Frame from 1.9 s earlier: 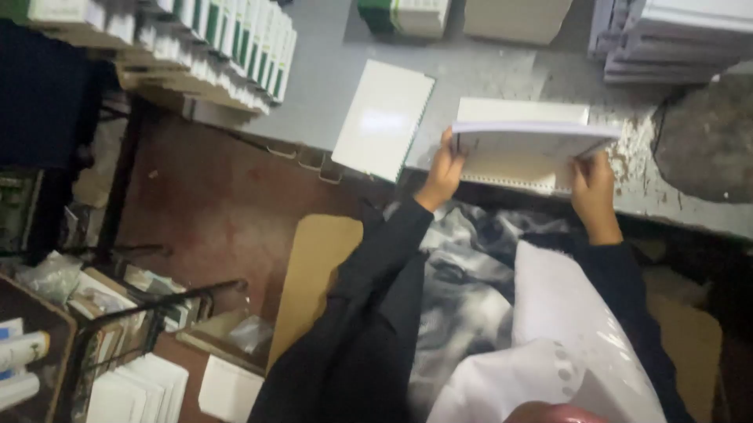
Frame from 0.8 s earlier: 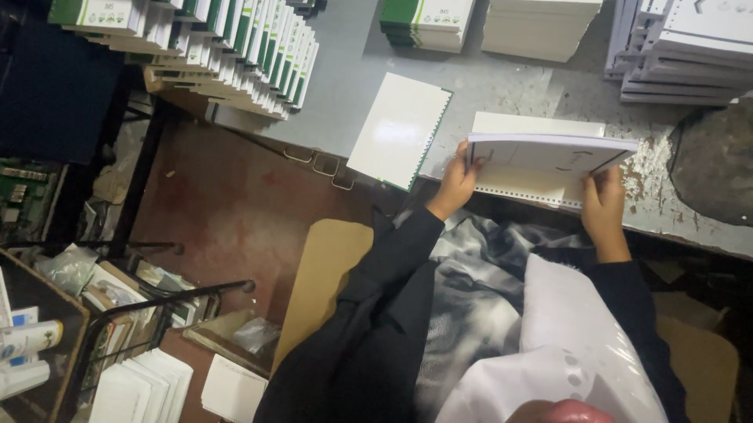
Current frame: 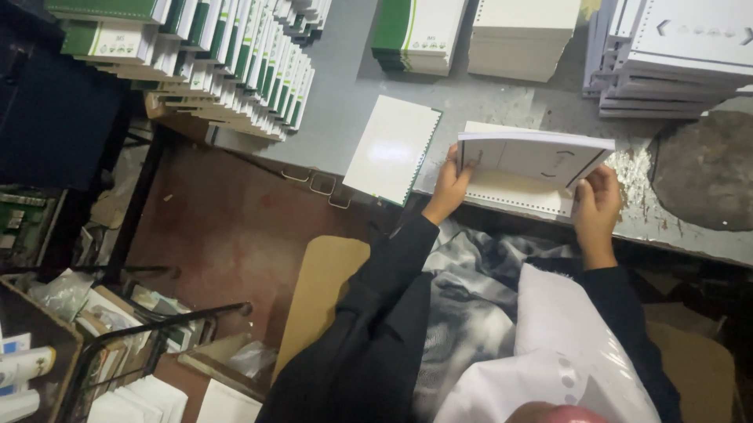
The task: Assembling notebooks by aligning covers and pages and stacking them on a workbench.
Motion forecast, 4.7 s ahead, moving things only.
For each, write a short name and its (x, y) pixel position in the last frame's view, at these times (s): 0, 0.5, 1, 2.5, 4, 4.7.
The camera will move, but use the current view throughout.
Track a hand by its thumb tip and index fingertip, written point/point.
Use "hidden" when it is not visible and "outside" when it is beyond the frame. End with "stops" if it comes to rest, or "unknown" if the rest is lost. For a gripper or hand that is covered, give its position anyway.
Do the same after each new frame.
left hand: (473, 159)/(471, 139) (458, 160)/(463, 148) (454, 161)/(462, 154) (459, 163)/(460, 157) (461, 172)/(457, 163) (459, 176)/(457, 167)
right hand: (583, 185)/(585, 168) (580, 182)/(579, 170) (583, 182)/(580, 175) (585, 184)/(576, 187) (584, 208)/(612, 179) (581, 214)/(607, 183)

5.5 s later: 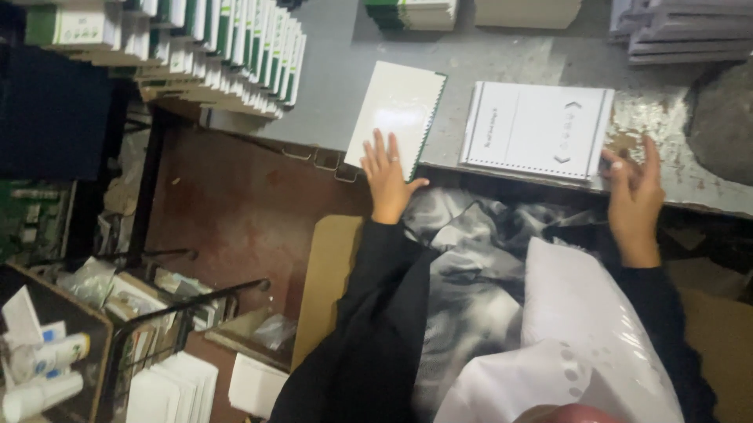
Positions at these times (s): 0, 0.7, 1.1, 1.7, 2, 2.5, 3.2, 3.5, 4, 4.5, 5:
green and white front cover: (397, 119) (438, 99) (505, 151) (523, 142) (545, 114) (546, 121) (540, 125) (540, 124) (539, 126) (535, 132) (525, 161)
left hand: (430, 181)/(390, 133) (403, 163)/(412, 144) (441, 175)/(438, 179) (439, 160)/(440, 144) (443, 139)/(451, 114) (463, 149)/(467, 122) (461, 155)/(462, 130) (461, 155)/(463, 130) (461, 156)/(464, 131) (458, 164)/(454, 138) (425, 184)/(430, 173)
right hand: (620, 164)/(645, 137) (514, 214)/(512, 176) (558, 183)/(570, 160) (589, 168)/(610, 138) (607, 145)/(635, 113) (602, 142)/(630, 116) (593, 146)/(614, 120) (591, 145)/(615, 120) (591, 148)/(615, 118) (600, 155)/(630, 131) (608, 185)/(633, 159)

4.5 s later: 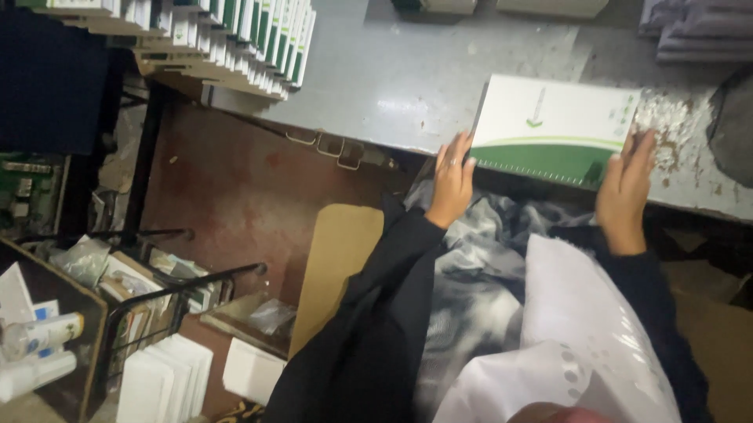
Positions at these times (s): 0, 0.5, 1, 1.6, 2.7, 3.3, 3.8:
green and white front cover: (553, 132) (541, 161) (545, 163) (542, 177) (549, 138) (479, 161) (455, 155)
left hand: (470, 160)/(468, 134) (435, 179)/(441, 168) (478, 173)/(480, 171) (472, 184)/(472, 170) (471, 152)/(474, 127) (404, 180)/(413, 164) (377, 190)/(375, 151)
right hand: (618, 159)/(651, 135) (626, 190)/(656, 165) (601, 196)/(615, 198) (594, 211)/(626, 178) (610, 171)/(621, 148) (550, 183)/(559, 160) (531, 170)/(530, 140)

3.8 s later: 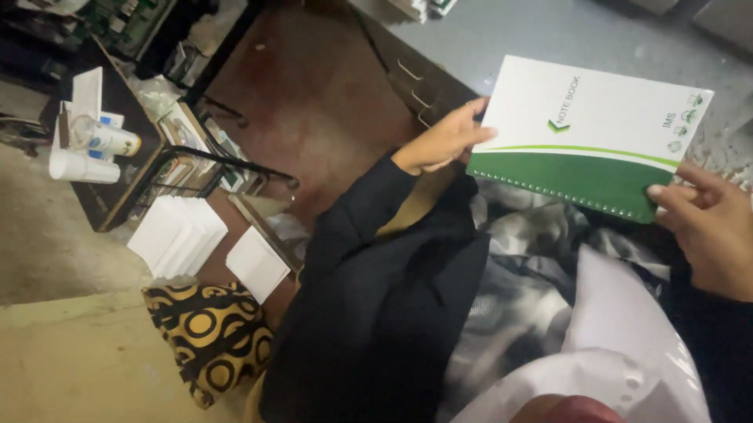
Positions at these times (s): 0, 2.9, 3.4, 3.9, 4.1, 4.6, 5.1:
left hand: (496, 133)/(507, 99) (310, 48)/(322, 35) (339, 37)/(324, 22) (434, 50)/(447, 47) (514, 48)/(528, 50) outside outside

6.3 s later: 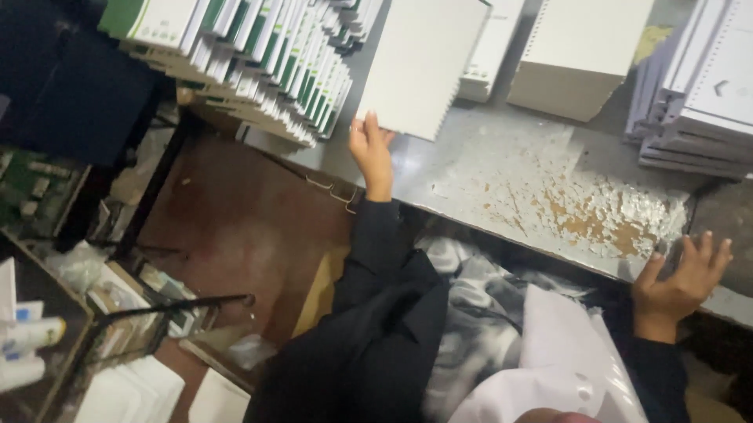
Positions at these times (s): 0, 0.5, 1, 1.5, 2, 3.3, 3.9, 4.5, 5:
green and white front cover: (424, 61) (421, 163) (432, 163) (439, 167) (529, 209) (425, 156) stops
cream punched back cover: (586, 32) (586, 32) (586, 32) (586, 32) (586, 32) (586, 32) (564, 118) (534, 224) (554, 238)
white punched page bundle: (727, 65) (727, 65) outside outside outside outside outside (623, 189) (511, 260)
left hand: (371, 115)/(374, 112) (368, 176)/(375, 173) (393, 184)/(385, 177) (402, 183)/(394, 175) (479, 198)/(470, 175) (550, 94)/(557, 50) (535, 154)/(547, 150) (579, 283)/(590, 260) (462, 211)/(499, 227)
right hand: (661, 255)/(680, 239) (693, 231)/(711, 221) (688, 129)/(714, 105) (703, 118)/(712, 106) (728, 92)/(723, 98) (735, 107)/(752, 75) (727, 121)/(730, 111) unknown

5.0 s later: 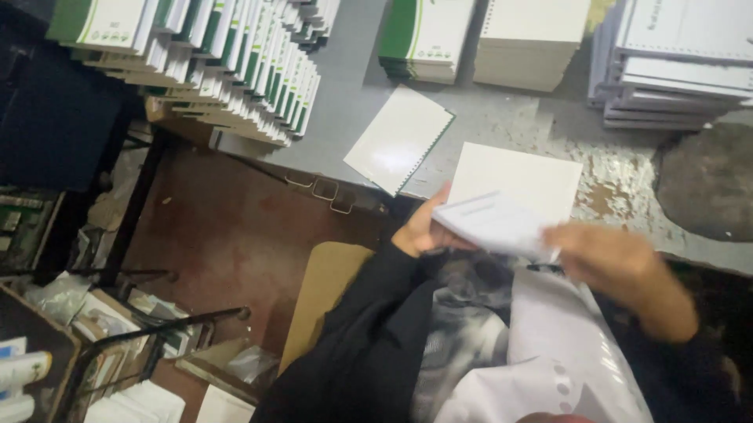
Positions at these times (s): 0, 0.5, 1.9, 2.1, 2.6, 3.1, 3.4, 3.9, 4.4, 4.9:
white punched page bundle: (497, 224) (455, 169) (538, 164) (538, 173) (534, 174) (535, 173) (533, 171) stops
left hand: (445, 185)/(483, 197) (404, 199)/(407, 178) (474, 172)/(476, 150) (479, 174)/(479, 151) (480, 170)/(474, 145) (476, 168)/(480, 156) (473, 168)/(478, 154) (472, 170)/(475, 156) (471, 172)/(471, 157) (464, 172)/(468, 156)
right hand: (562, 260)/(549, 235) (547, 230)/(567, 186) (588, 196)/(591, 182) (588, 205)/(591, 188) (576, 190)/(585, 171) (578, 197)/(581, 184) (575, 199)/(578, 186) (573, 203)/(576, 188) (573, 204)/(575, 192) (579, 195)/(578, 183)

